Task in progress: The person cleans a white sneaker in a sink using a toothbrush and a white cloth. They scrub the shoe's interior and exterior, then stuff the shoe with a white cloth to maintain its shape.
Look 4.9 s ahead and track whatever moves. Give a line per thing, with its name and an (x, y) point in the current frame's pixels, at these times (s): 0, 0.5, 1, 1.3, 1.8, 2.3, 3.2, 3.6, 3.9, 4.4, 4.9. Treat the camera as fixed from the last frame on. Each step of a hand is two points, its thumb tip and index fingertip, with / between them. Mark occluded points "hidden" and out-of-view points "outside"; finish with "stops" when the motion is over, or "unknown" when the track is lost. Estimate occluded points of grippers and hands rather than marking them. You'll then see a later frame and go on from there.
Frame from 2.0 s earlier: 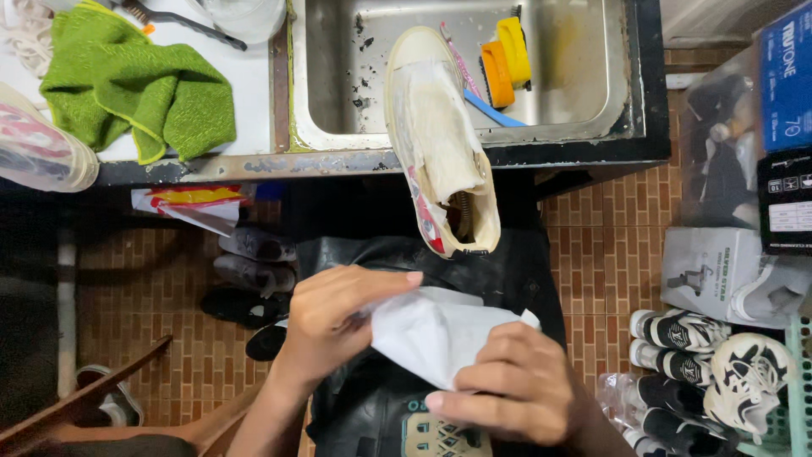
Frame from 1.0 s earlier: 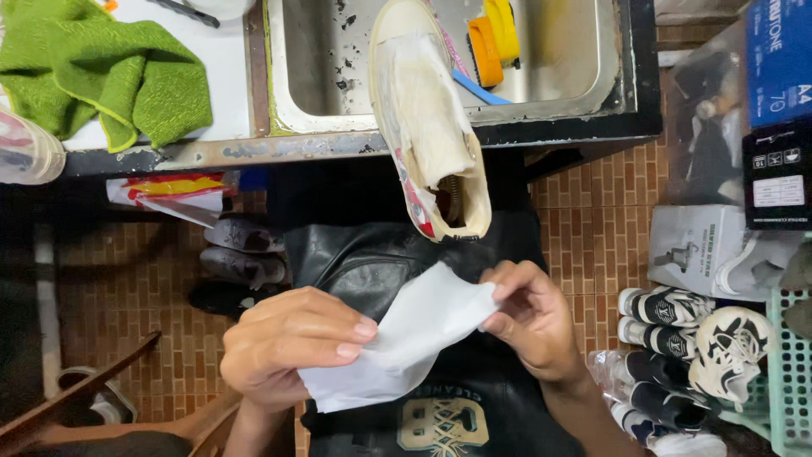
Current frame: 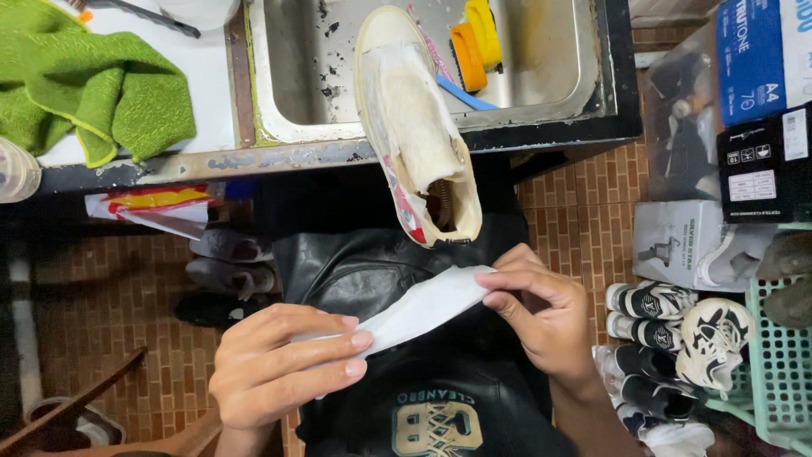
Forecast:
white high-top sneaker with red heart: (416, 127) (416, 127) (416, 127) (416, 127) (416, 127) (426, 136) (410, 140) (419, 143) (423, 131) (422, 140) (423, 148)
white tissue sheet: (412, 315) (434, 295) (462, 325) (469, 345) (476, 316) (455, 296) (430, 283) (443, 298) (457, 313) (467, 278) (468, 279)
left hand: (341, 376)/(360, 368) (339, 319)/(351, 295) (460, 366)/(460, 343) (437, 372)/(438, 352) (401, 228)/(393, 210) (428, 178)/(429, 163) (401, 107)/(414, 120) (389, 136)/(421, 146) (391, 188)/(410, 194) (414, 194)/(417, 203) (391, 193)/(437, 199)
right hand: (488, 306)/(480, 285) (506, 297)/(503, 289) (472, 401)/(458, 362) (496, 366)/(495, 330) (497, 305)/(493, 304) (471, 294)/(465, 287) (443, 289)/(443, 273) (468, 310)/(461, 295) (487, 289)/(483, 291) (511, 253)/(488, 261) (502, 268)/(484, 265)

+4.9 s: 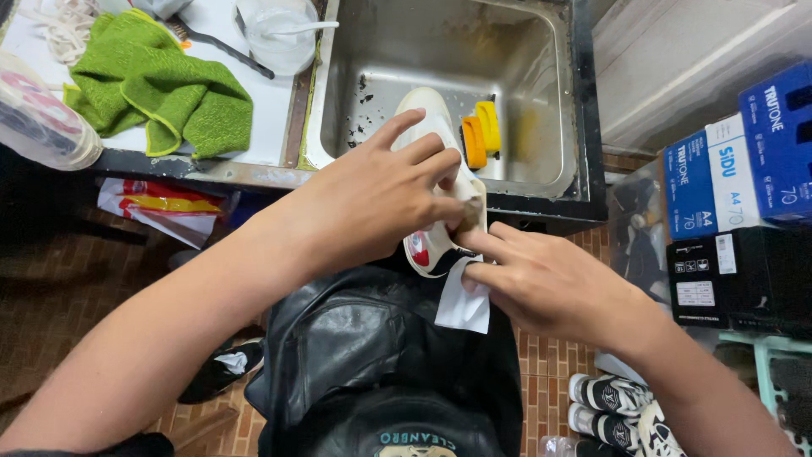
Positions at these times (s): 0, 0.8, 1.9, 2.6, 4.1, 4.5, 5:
white high-top sneaker with red heart: (447, 184) (437, 153) stops
white tissue sheet: (463, 300) (513, 338) (466, 217) (482, 216) (443, 216) (443, 206) (454, 215)
left hand: (417, 213)/(452, 224) (412, 264)/(407, 237) (450, 280)/(463, 248) (448, 278)/(466, 241) (412, 257)/(399, 253) (412, 248)/(410, 241) (420, 259)/(419, 246)
right hand: (493, 294)/(479, 289) (533, 332)/(529, 327) (495, 283)/(519, 277) (507, 283)/(506, 262) (464, 259)/(475, 268) (468, 256)/(478, 258) (466, 273)/(476, 259)

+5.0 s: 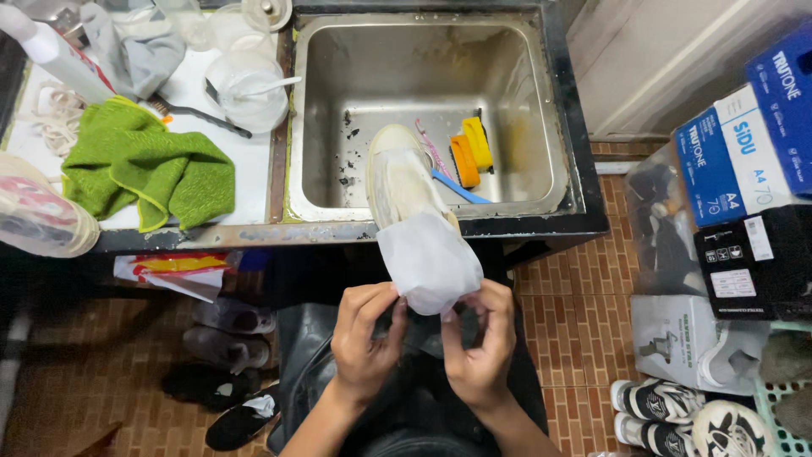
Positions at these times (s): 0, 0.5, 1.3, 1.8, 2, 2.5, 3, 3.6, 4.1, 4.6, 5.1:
white tissue sheet: (429, 260) (422, 263) (410, 262) (427, 261) (426, 254) (431, 250) (435, 250) (452, 254) (443, 265) (455, 271) (448, 276)
left hand: (400, 309)/(396, 297) (400, 314)/(395, 304) (409, 326)/(387, 297) (404, 285)/(398, 286) (399, 275)/(390, 277) (412, 306)/(411, 294) (428, 327)/(398, 264) (414, 285)/(409, 277) (401, 295)/(405, 282) (400, 296)/(406, 286) (391, 291)/(408, 279)
right hand: (449, 318)/(459, 301) (483, 300)/(485, 291) (506, 305)/(505, 294) (463, 286)/(475, 283) (464, 282)/(482, 278) (462, 327)/(469, 282) (458, 331)/(507, 251) (476, 293)/(486, 184) (409, 298)/(401, 271) (401, 304)/(403, 287) (411, 318)/(392, 299)

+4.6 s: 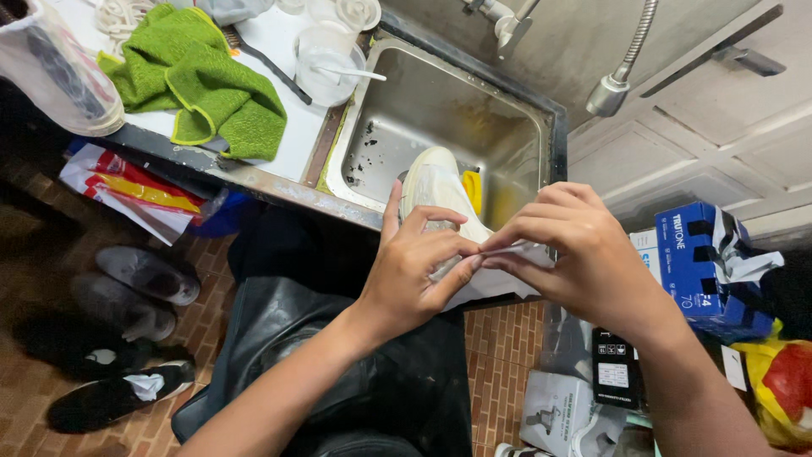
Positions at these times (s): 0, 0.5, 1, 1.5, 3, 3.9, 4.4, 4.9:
white tissue sheet: (492, 274) (484, 277) (479, 277) (489, 282) (460, 282) (456, 280) (463, 279) (467, 283)
small white tissue scrap: hidden hidden hidden (589, 319) (243, 85) (222, 97) stops
left hand: (481, 269)/(480, 265) (477, 263)/(483, 261) (485, 271)/(482, 266) (481, 266)/(483, 262) (245, 95)/(233, 90) (374, 198)/(353, 177) (475, 279)/(481, 276) (492, 258)/(472, 269)
right hand: (484, 275)/(491, 261) (496, 286)/(489, 266) (510, 273)/(502, 275) (621, 363)/(601, 358) (579, 328)/(582, 307) (508, 316)/(482, 300) (488, 293)/(490, 282) (508, 277)/(498, 279)

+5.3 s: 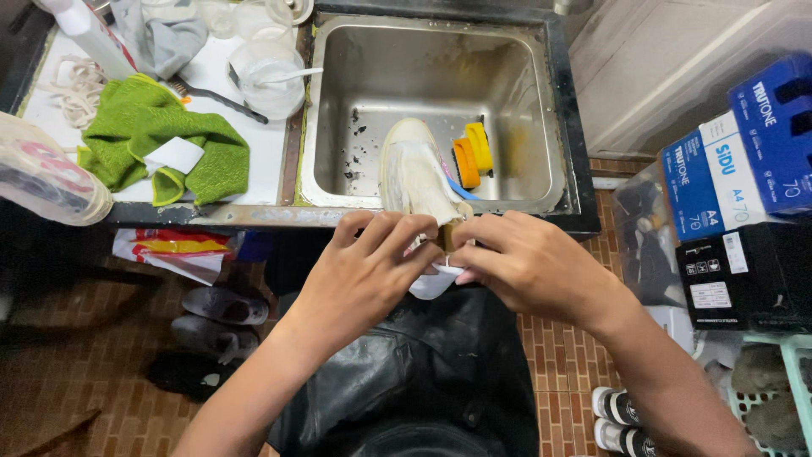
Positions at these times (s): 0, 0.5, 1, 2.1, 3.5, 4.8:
white high-top sneaker with red heart: (422, 193) (422, 193) (422, 193) (426, 207) (402, 64) (393, 82)
white tissue sheet: (433, 279) (435, 274) (435, 274) (437, 276) (418, 58) (406, 55)
white toothbrush: (294, 75) (294, 75) (294, 75) (294, 75) (296, 76) (422, 93)
left hand: (431, 255)/(428, 257) (427, 343)/(401, 274) (424, 351)/(391, 269) (392, 274)/(417, 264) (356, 85)/(390, 89) (356, 92)/(397, 115)
right hand: (453, 278)/(469, 270) (494, 337)/(489, 275) (457, 350)/(471, 290) (414, 309)/(453, 286) (316, 77)/(309, 64) (443, 92)/(444, 95)

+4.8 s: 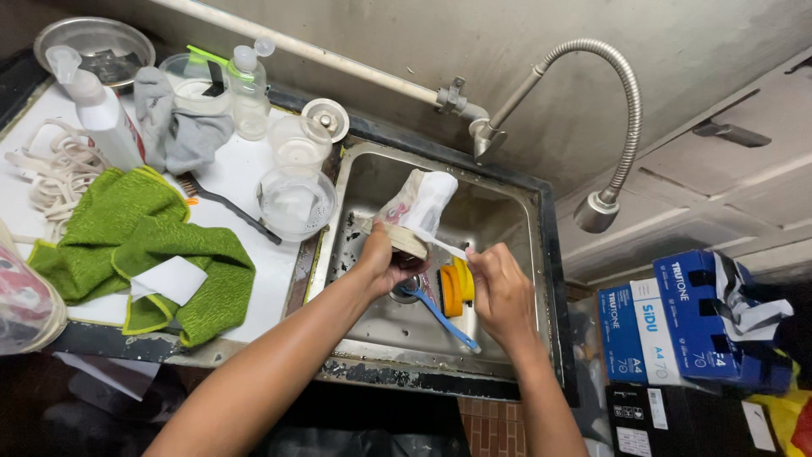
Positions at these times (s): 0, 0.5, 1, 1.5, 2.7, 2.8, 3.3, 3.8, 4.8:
white high-top sneaker with red heart: (409, 213) (405, 218) (410, 223) (434, 211) (412, 229) (410, 228) (443, 225) (415, 238) (421, 239)
white tissue sheet: (431, 201) (438, 211) (454, 209) (452, 220) (452, 231) (451, 228) (458, 238) (454, 248) (460, 252)
white toothbrush: (444, 245) (438, 250) (395, 213) (327, 198) (438, 266) (441, 264) (321, 204) (472, 241) (480, 249)
left hand: (376, 221)/(405, 244) (382, 223)/(381, 243) (385, 222)/(376, 243) (378, 222)/(358, 247) (389, 227)/(364, 246) (386, 226)/(367, 247) (378, 219)/(360, 240) (403, 229)/(367, 246) (406, 231)/(372, 243)
right hand: (476, 267)/(475, 267) (468, 275)/(465, 277) (430, 247)/(432, 248) (363, 224)/(367, 226) (475, 299)/(466, 299) (471, 300)/(464, 299) (355, 224)/(354, 225) (490, 273)/(490, 272) (505, 284)/(500, 280)

